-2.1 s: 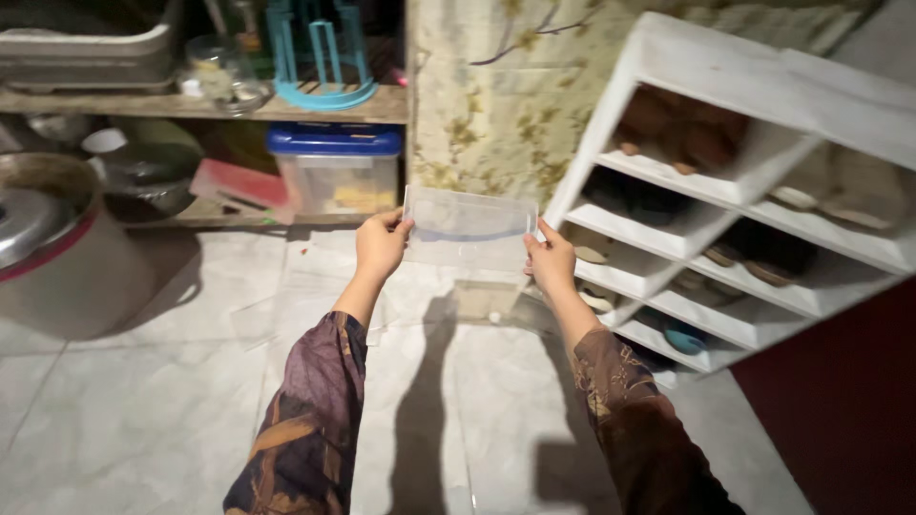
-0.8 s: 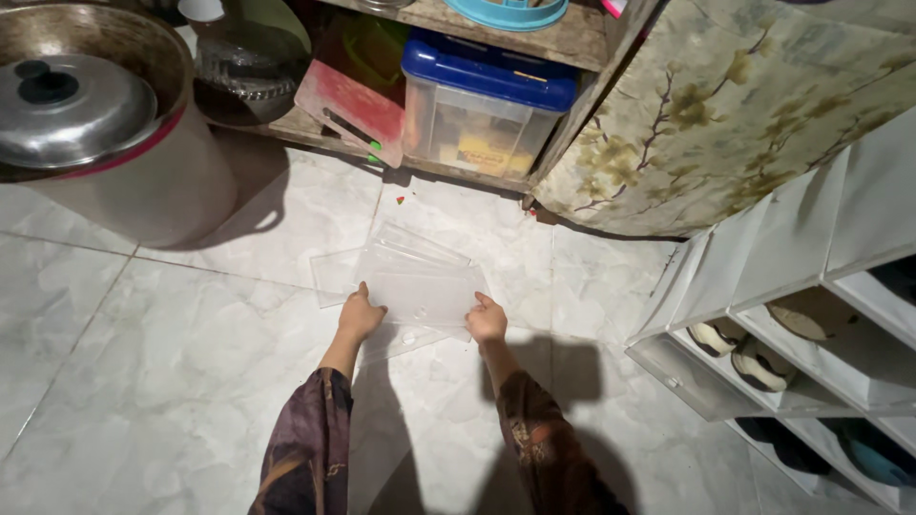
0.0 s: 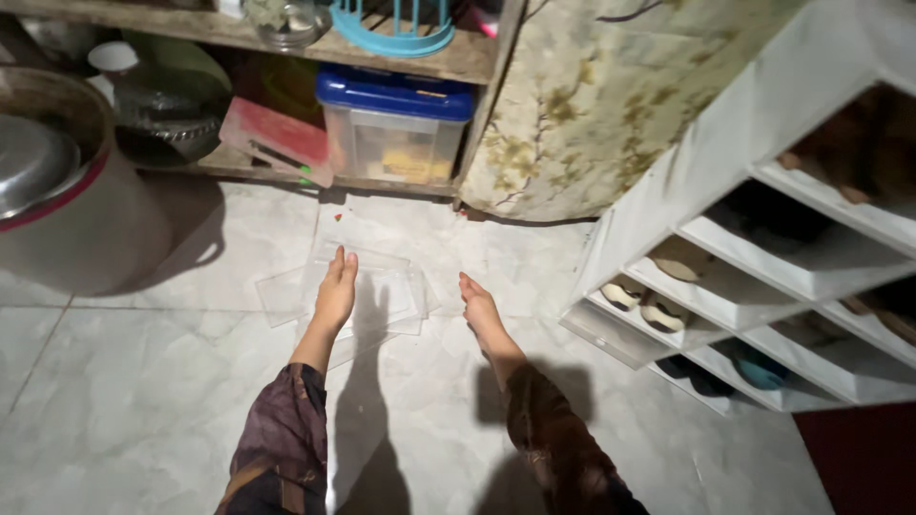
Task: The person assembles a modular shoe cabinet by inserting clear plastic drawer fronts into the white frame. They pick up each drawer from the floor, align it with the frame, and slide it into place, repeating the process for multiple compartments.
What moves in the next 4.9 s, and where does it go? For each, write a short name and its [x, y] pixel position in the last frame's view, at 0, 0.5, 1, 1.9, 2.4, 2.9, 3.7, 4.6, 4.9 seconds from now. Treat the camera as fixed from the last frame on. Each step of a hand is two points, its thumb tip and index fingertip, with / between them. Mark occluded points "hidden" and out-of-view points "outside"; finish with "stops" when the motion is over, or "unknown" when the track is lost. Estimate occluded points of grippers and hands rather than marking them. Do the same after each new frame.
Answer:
clear plastic drawer front: [613, 335] [613, 335] [613, 335] [613, 335] [627, 344] [628, 353] [628, 365] [532, 270] [495, 235]
left hand: [353, 258]/[338, 249] [491, 243]/[485, 226] [591, 256]/[583, 236] [601, 316]/[587, 299] [603, 327]/[591, 310] [599, 328]/[595, 309] [592, 339]/[596, 320] [477, 269]/[475, 228] [436, 241]/[422, 196]
right hand: [464, 281]/[459, 277] [591, 265]/[570, 251] [741, 310]/[705, 289] [677, 367]/[684, 353] [663, 366]/[671, 363] [663, 365]/[685, 364] [663, 391]/[676, 385] [585, 298]/[597, 268] [560, 254]/[574, 216]

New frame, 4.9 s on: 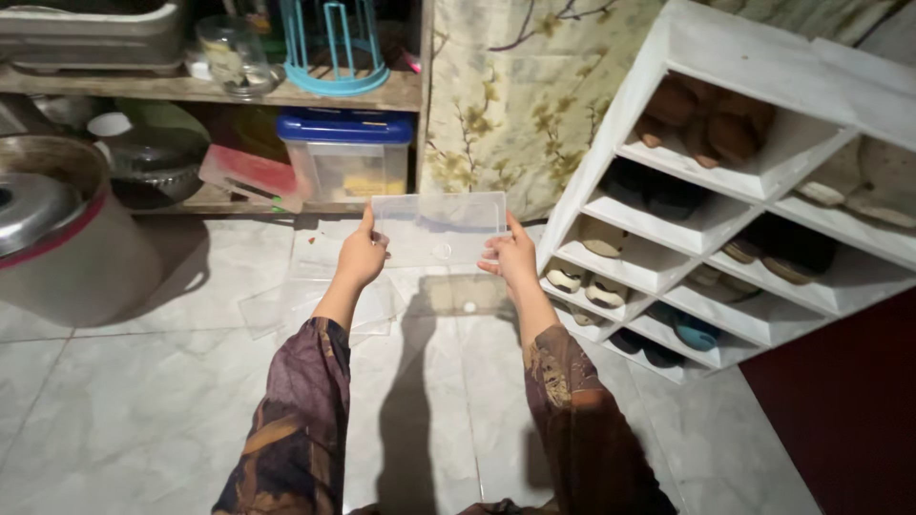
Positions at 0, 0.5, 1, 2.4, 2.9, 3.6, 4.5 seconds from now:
clear plastic drawer front: [351, 303] [351, 303] [354, 315] [413, 288] stops
clear plastic drawer front: [438, 233] [387, 251] [421, 291] [422, 258] stops
clear plastic drawer front: hidden hidden [358, 338] [349, 336] [349, 347] [379, 296] [404, 291]
left hand: [383, 241]/[369, 203] [327, 270]/[315, 248] [324, 336]/[312, 321] [323, 352]/[308, 332] [328, 347]/[318, 340] [306, 334]/[314, 335] [341, 340]/[339, 337]
right hand: [495, 244]/[506, 211] [450, 274]/[451, 262] [433, 327]/[441, 332] [444, 326]/[453, 320] [396, 330]/[391, 332] [404, 312]/[402, 318] [385, 326]/[384, 332]

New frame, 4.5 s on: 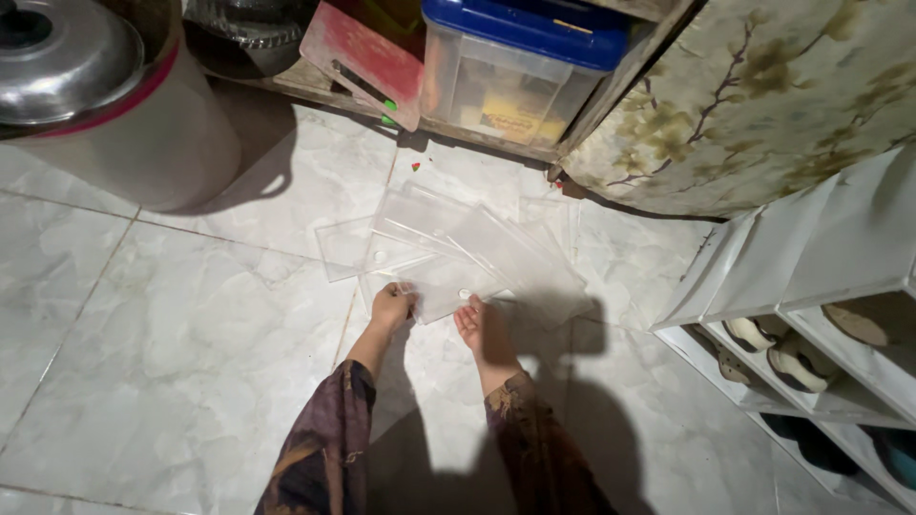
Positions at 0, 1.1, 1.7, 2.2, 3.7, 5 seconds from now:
clear plastic drawer front: [451, 286] [476, 234] [725, 200] [903, 226] outside outside
left hand: [417, 293]/[414, 287] [406, 227]/[410, 211] [619, 161]/[627, 156] [782, 159]/[788, 167] outside outside
right hand: [472, 291]/[468, 296] [563, 242]/[552, 241] [830, 259]/[802, 253] outside outside outside

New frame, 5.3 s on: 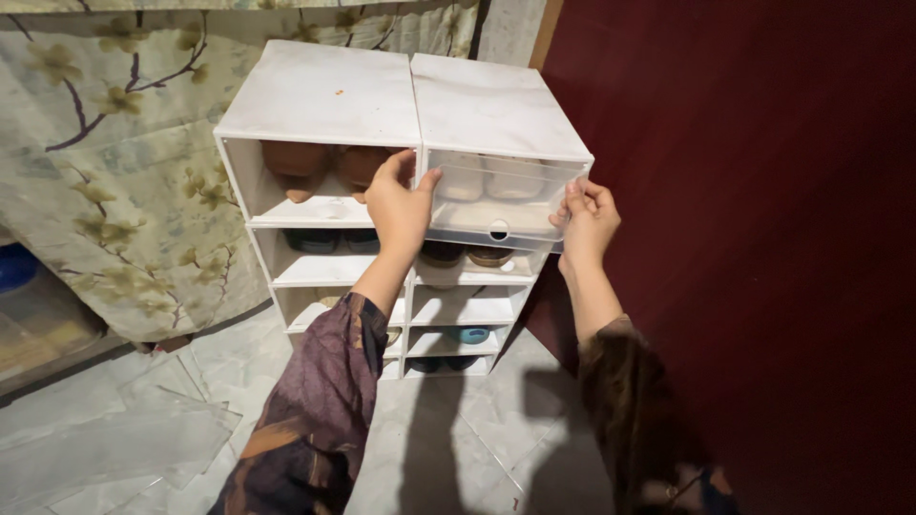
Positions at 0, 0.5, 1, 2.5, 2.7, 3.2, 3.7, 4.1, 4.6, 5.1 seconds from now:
left hand: [438, 170]/[414, 154] [457, 172]/[441, 153] [555, 170]/[563, 151] [548, 164]/[561, 158] [549, 165]/[562, 151] [428, 212]/[412, 188] [427, 229]/[407, 188] [425, 233]/[405, 190] [414, 229]/[404, 195] [415, 228]/[405, 203]
right hand: [571, 183]/[571, 186] [577, 186]/[584, 189] [575, 186]/[578, 184] [572, 188]/[583, 183] [576, 190]/[584, 178] [574, 225]/[576, 211] [553, 231]/[567, 210] [556, 233]/[571, 221] [430, 231]/[435, 223] [430, 227]/[432, 221]

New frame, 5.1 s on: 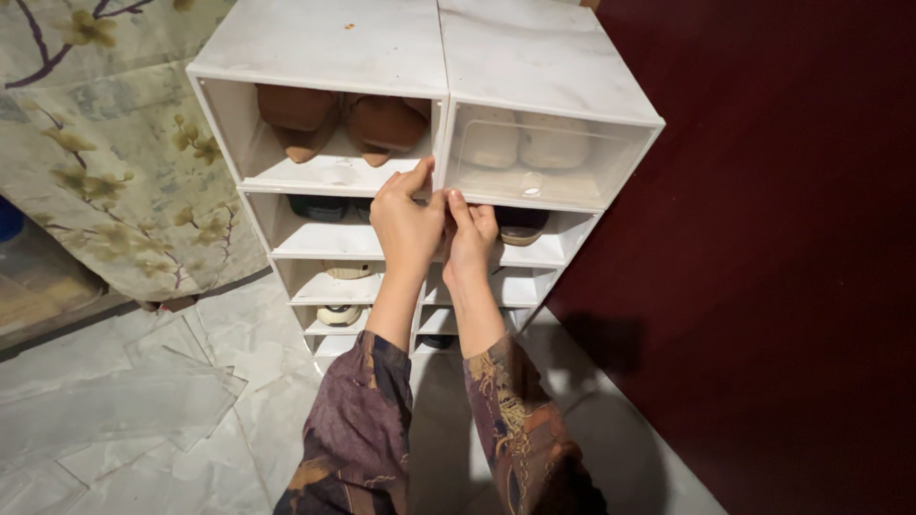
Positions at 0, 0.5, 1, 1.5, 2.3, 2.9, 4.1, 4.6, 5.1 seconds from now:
left hand: [439, 194]/[429, 163] [501, 217]/[487, 210] [523, 194]/[510, 194] [522, 196]/[512, 196] [366, 254]/[369, 225] [200, 278]/[210, 254] outside outside outside
right hand: [455, 193]/[458, 185] [542, 204]/[544, 205] [536, 198]/[545, 188] [538, 199]/[545, 192] [500, 235]/[479, 218] [384, 246]/[371, 232] outside/[20, 408] outside/[88, 477] [71, 511]/[97, 470]

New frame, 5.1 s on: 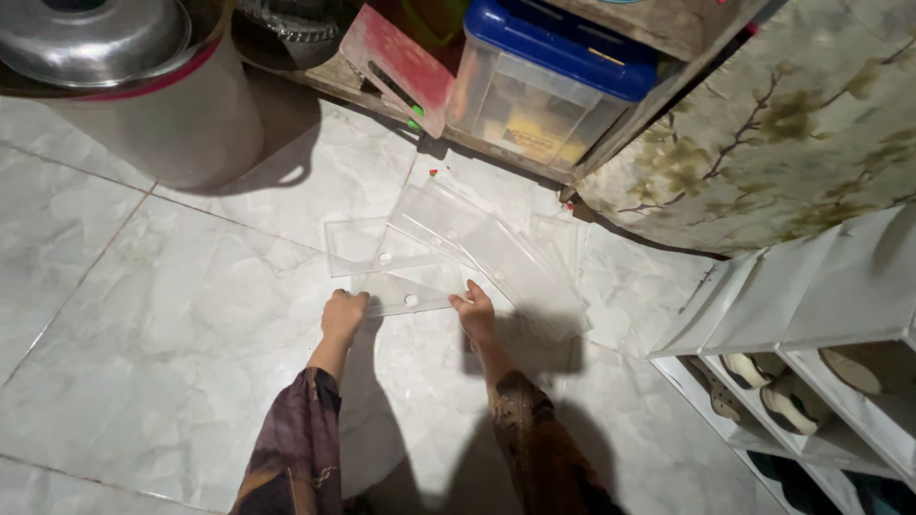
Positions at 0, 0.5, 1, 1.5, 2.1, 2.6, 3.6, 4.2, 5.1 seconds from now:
clear plastic drawer front: [408, 288] [424, 297] [540, 278] [807, 368] outside outside outside outside outside
left hand: [364, 296]/[345, 297] [366, 305]/[360, 303] [467, 270]/[461, 240] [684, 325]/[694, 256] outside outside outside outside outside
right hand: [451, 296]/[470, 281] [476, 310]/[482, 290] [603, 303]/[608, 296] [859, 420]/[893, 368] outside outside outside outside outside

